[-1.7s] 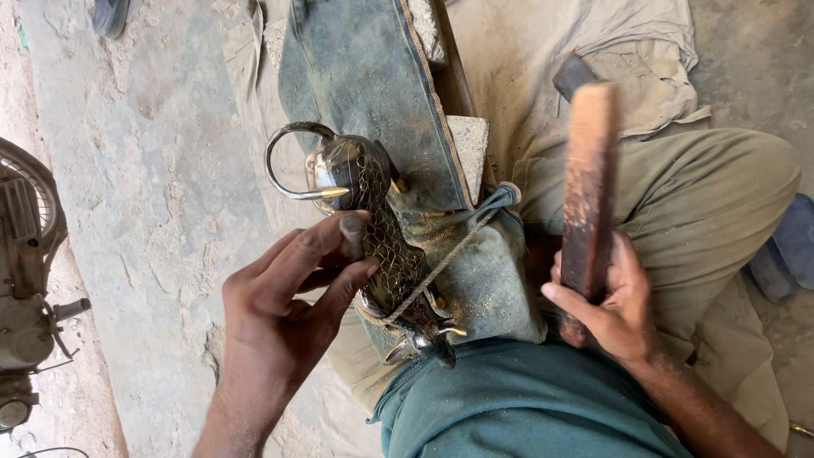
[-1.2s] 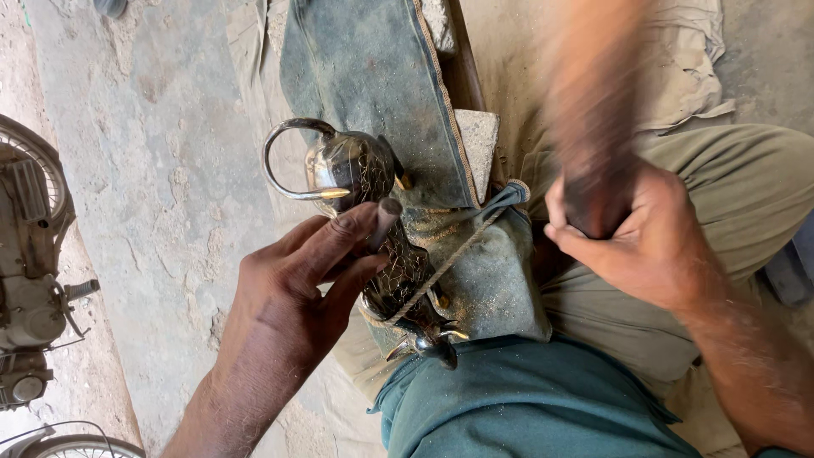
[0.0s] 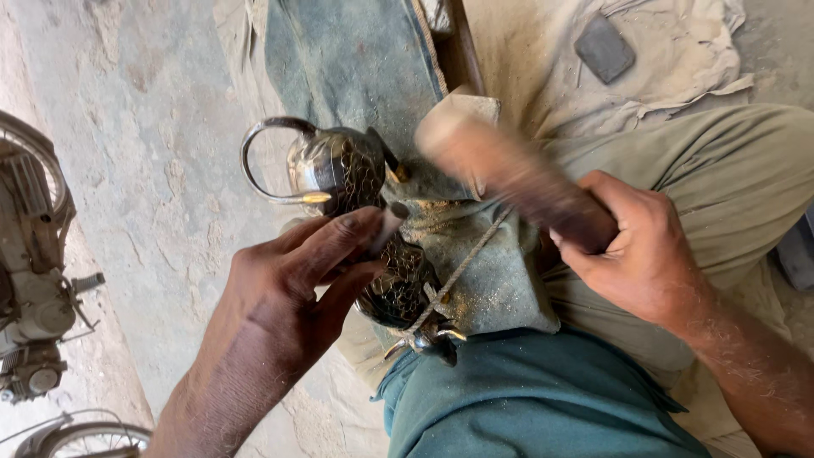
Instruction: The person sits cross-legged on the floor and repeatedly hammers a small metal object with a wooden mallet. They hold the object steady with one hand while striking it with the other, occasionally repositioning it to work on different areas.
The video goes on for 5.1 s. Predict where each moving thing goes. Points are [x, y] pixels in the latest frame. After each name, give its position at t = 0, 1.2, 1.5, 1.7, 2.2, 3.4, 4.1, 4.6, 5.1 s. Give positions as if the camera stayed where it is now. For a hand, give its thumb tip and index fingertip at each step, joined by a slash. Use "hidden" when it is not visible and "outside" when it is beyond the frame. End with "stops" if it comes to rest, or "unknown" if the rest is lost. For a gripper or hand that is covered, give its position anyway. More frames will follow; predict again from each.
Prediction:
wooden mallet stick: [519, 178] [582, 148] [512, 200] [509, 198] [610, 138] [501, 195] [575, 135] [502, 198] [499, 201]
small metal chisel: [388, 225] [408, 241] [403, 241] [406, 240] [391, 231] [398, 246] [403, 250] [406, 251] [398, 253]
left hand: [381, 277]/[378, 208] [387, 287]/[405, 228] [390, 287]/[399, 227] [395, 280]/[406, 227] [387, 277]/[387, 221] [387, 289]/[397, 237] [391, 286]/[400, 241] [397, 289]/[405, 242] [391, 292]/[398, 245]
right hand: [567, 236]/[580, 215] [564, 244]/[573, 222] [566, 238]/[572, 211] [561, 240]/[567, 215] [542, 242]/[557, 222] [554, 243]/[556, 213] [542, 234]/[553, 208] [553, 247]/[545, 217] [557, 245]/[555, 222]

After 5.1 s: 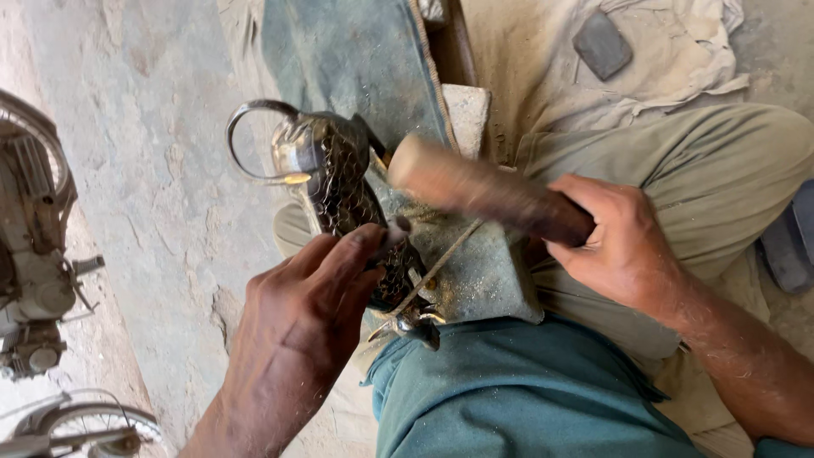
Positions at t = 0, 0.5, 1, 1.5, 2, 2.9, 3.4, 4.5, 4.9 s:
wooden mallet stick: [491, 193] [604, 184] [619, 222] [549, 234] [593, 239] [545, 247] [612, 244] [569, 250] [576, 235]
small metal chisel: [388, 239] [301, 308] [438, 255] [438, 254] [438, 256] [437, 256] [438, 262] [437, 254] [438, 250]
left hand: [380, 277]/[388, 232] [343, 303]/[313, 265] [416, 268]/[445, 245] [413, 269]/[460, 239] [413, 277]/[462, 246] [406, 285]/[460, 242] [414, 289]/[459, 252] [399, 280]/[462, 237] [402, 282]/[463, 230]
right hand: [547, 239]/[545, 215] [564, 254]/[573, 225] [580, 293]/[597, 271] [548, 281]/[567, 263] [562, 286]/[576, 273] [550, 282]/[569, 254] [554, 271]/[569, 264] [554, 276]/[577, 244] [556, 271]/[573, 252]

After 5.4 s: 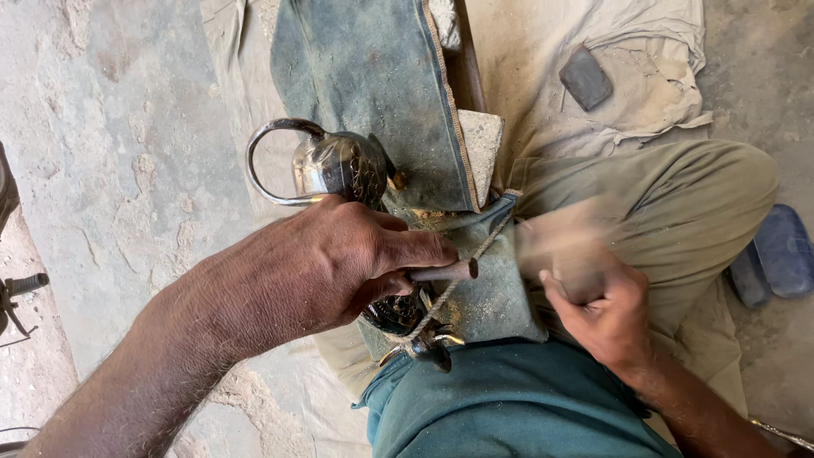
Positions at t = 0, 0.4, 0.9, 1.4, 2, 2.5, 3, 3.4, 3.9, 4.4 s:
wooden mallet stick: [570, 251] [563, 243] [601, 227] [541, 237] [596, 213] [576, 217] [745, 198] [707, 263] [743, 211] [453, 81]
small metal chisel: [441, 271] [440, 270] [434, 260] [433, 251] [439, 246] [422, 245] [298, 236] [314, 252] [326, 206] [354, 158]
left hand: [415, 300]/[468, 260] [414, 297]/[468, 255] [410, 292]/[459, 243] [417, 281]/[451, 238] [420, 270]/[462, 230] [410, 274]/[442, 232] [331, 264]/[324, 241] [329, 261]/[316, 247] [359, 221]/[343, 201] [380, 185]/[343, 138]
right hand: [544, 278]/[559, 268] [548, 275]/[563, 261] [548, 264]/[564, 251] [564, 270]/[570, 243] [595, 257]/[608, 231] [616, 245]/[617, 206] [577, 267]/[605, 253] [504, 280]/[520, 265] [522, 268]/[542, 238] [608, 243]/[654, 150]

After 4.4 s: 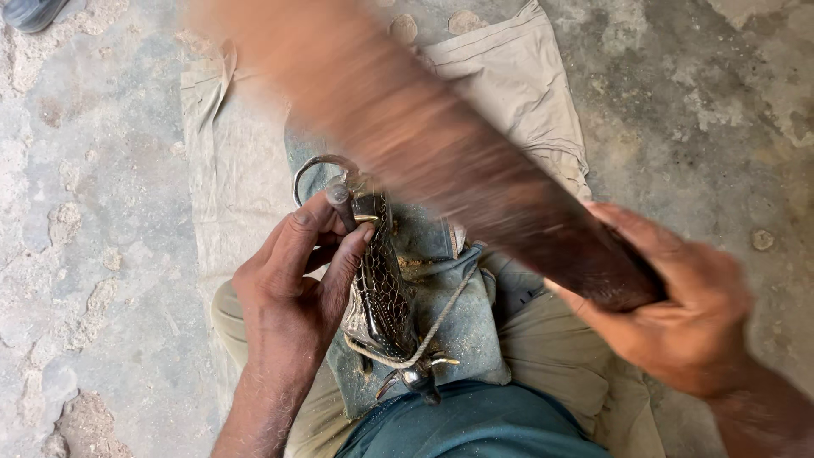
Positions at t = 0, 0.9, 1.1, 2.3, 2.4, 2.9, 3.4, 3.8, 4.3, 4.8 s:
wooden mallet stick: [439, 153] [468, 120] [506, 128] [342, 238] [350, 243] [343, 247] [313, 221] [367, 235] [359, 221] [376, 218]
small metal chisel: [343, 210] [218, 254] [266, 241] hidden hidden hidden hidden hidden hidden [338, 255]
left hand: [364, 235]/[337, 191] [256, 238]/[214, 226] [300, 251]/[274, 231] [328, 264]/[302, 232] [321, 263]/[299, 238] [318, 269]/[289, 229] [327, 270]/[302, 222] [334, 269]/[319, 222] [344, 270]/[327, 216] [352, 270]/[344, 221]
right hand: [559, 281]/[588, 206] [568, 226]/[581, 153] [539, 259]/[545, 204] [522, 305]/[514, 225] [515, 306]/[500, 222] [510, 302]/[486, 218] [511, 296]/[499, 205] [516, 290]/[484, 200] [528, 281]/[501, 199] [534, 292]/[524, 205]

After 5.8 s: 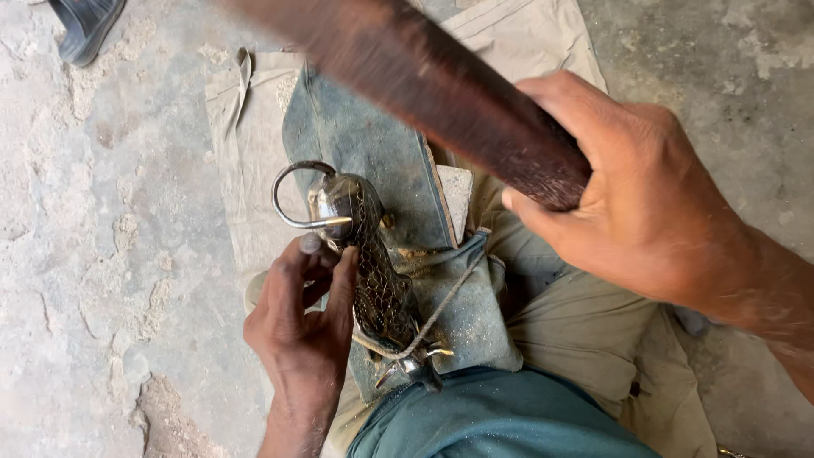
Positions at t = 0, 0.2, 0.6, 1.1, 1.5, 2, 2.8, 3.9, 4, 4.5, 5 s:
wooden mallet stick: [413, 79] [292, 114] [365, 221] [350, 204] [408, 114] [430, 107] [384, 202] [358, 192] [331, 194] [352, 178] [353, 119]
small metal chisel: [318, 249] [318, 241] [327, 260] [336, 251] [341, 241] [351, 239] [362, 251] [334, 255] [336, 259] [333, 246] [341, 244]
left hand: [350, 258]/[315, 231] [347, 258]/[315, 225] [348, 261]/[327, 232] [355, 263]/[333, 236] [356, 273]/[335, 221] [360, 273]/[345, 219] [370, 278]/[357, 229] [357, 272]/[328, 235] [358, 269]/[332, 244] [356, 271]/[331, 230] [360, 276]/[337, 226]
right hand: [518, 210]/[522, 147] [510, 211]/[505, 155] [529, 239]/[505, 199] [529, 230]/[505, 186] [545, 219]/[549, 170] [536, 215]/[541, 162] [553, 235]/[532, 187] [576, 222]/[553, 171] [572, 220]/[541, 165] [548, 251]/[518, 185] [563, 226]/[547, 170]

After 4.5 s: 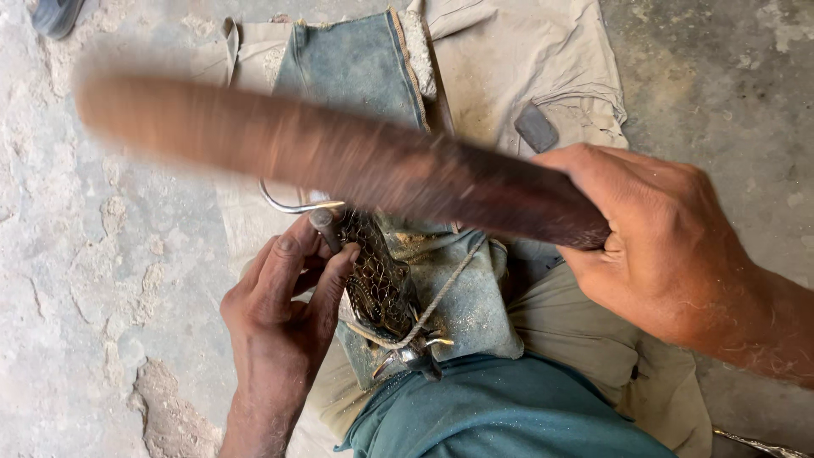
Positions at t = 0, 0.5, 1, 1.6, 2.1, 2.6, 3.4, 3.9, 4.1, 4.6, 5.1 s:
wooden mallet stick: [346, 159] [347, 94] [361, 128] [409, 108] [443, 110] [376, 115] [572, 228] [608, 228] [623, 228] [759, 168] [621, 47]
small metal chisel: [327, 230] [336, 229] [342, 229] [356, 229] [360, 235] [365, 237] [296, 287] [321, 248] [348, 225] [397, 209] [411, 211]
left hand: [352, 257]/[325, 214] [356, 262]/[331, 210] [359, 262]/[340, 208] [363, 270]/[350, 211] [363, 273]/[356, 221] [369, 275]/[360, 218] [309, 291]/[289, 272] [343, 268]/[326, 246] [375, 251]/[358, 222] [402, 253]/[392, 190] [413, 251]/[405, 191]
right hand: [553, 236]/[523, 166] [569, 210]/[554, 150] [578, 216]/[560, 148] [562, 228]/[564, 174] [557, 226]/[567, 175] [547, 227]/[549, 173] [470, 298]/[482, 268] [488, 282]/[500, 259] [493, 284]/[513, 259] [626, 274]/[668, 173] [707, 160]/[705, 115]

